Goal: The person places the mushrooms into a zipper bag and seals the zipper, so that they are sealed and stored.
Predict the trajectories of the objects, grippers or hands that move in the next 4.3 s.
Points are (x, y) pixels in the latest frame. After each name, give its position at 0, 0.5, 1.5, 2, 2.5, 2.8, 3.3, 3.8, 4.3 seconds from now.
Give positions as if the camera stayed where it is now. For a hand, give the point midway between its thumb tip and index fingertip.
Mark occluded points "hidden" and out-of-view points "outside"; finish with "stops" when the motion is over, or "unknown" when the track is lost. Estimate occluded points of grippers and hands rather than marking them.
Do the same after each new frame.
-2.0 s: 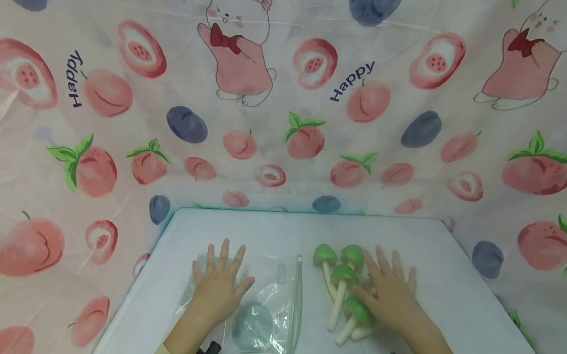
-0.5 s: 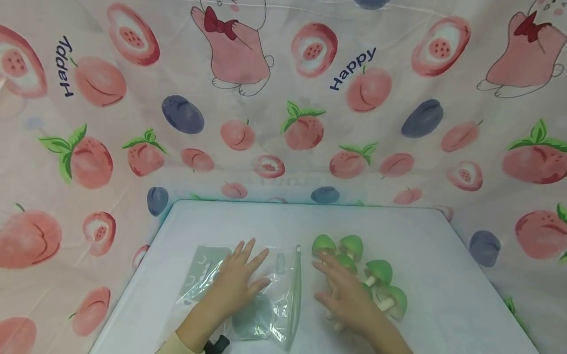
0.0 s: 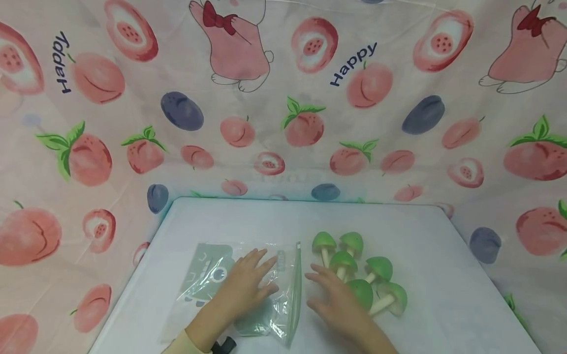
left hand: (279, 270) (285, 280) (287, 287) (285, 287) (283, 287) (281, 285) (276, 282) (275, 285) (279, 282)
right hand: (308, 286) (303, 296) (297, 303) (293, 301) stops

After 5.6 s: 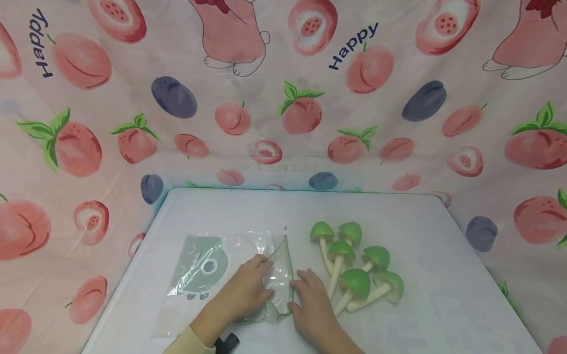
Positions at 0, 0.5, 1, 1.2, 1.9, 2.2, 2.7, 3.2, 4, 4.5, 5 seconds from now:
left hand: (276, 275) (276, 275) (276, 273) (274, 271) (270, 266) stops
right hand: (291, 293) (290, 283) (290, 268) stops

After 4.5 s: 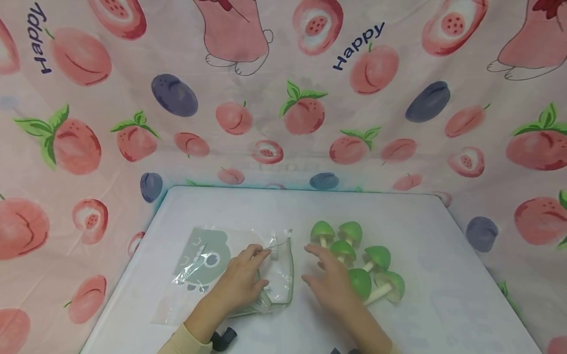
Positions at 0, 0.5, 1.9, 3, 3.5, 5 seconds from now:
green-capped toy mushroom: (359, 284) (359, 284) (359, 284) (354, 285) (352, 284) (309, 265)
right hand: (306, 259) (325, 255) (371, 275) (362, 277) (360, 276) (318, 256)

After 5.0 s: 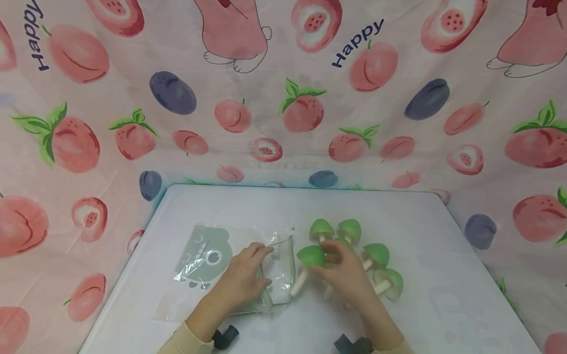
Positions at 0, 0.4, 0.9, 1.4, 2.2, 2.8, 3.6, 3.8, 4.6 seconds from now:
green-capped toy mushroom: (308, 263) (300, 262) (290, 262) (287, 262) (284, 262) (282, 262) (281, 262) (281, 261) (275, 261)
right hand: (317, 253) (307, 254) (298, 254) (295, 253) (291, 255) stops

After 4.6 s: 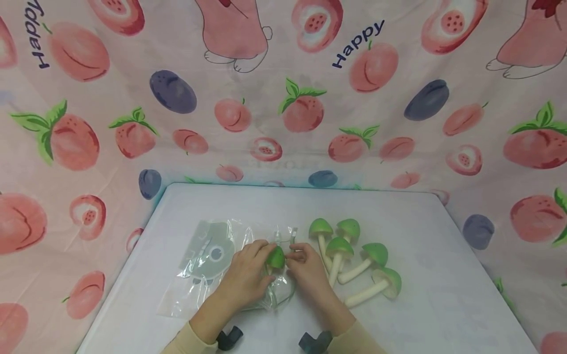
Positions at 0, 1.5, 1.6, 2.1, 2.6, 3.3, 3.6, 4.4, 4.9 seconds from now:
right hand: (290, 254) (280, 263) (280, 263) (285, 260) (295, 261) (314, 255) (324, 250) (351, 245) (355, 244)

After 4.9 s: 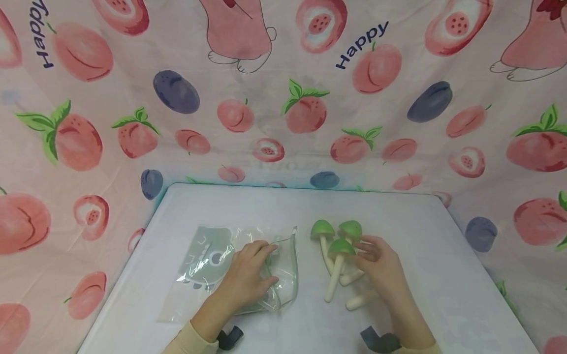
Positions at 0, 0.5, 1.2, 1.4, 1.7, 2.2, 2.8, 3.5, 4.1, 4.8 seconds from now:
green-capped toy mushroom: (339, 257) (339, 256) (338, 256) (338, 256) (337, 255) (330, 254) (316, 251) (301, 253) (289, 257) (286, 256)
right hand: (357, 245) (351, 244) (346, 242) (345, 242) (345, 242) (337, 240) (328, 238) (311, 243) (299, 250) (297, 249)

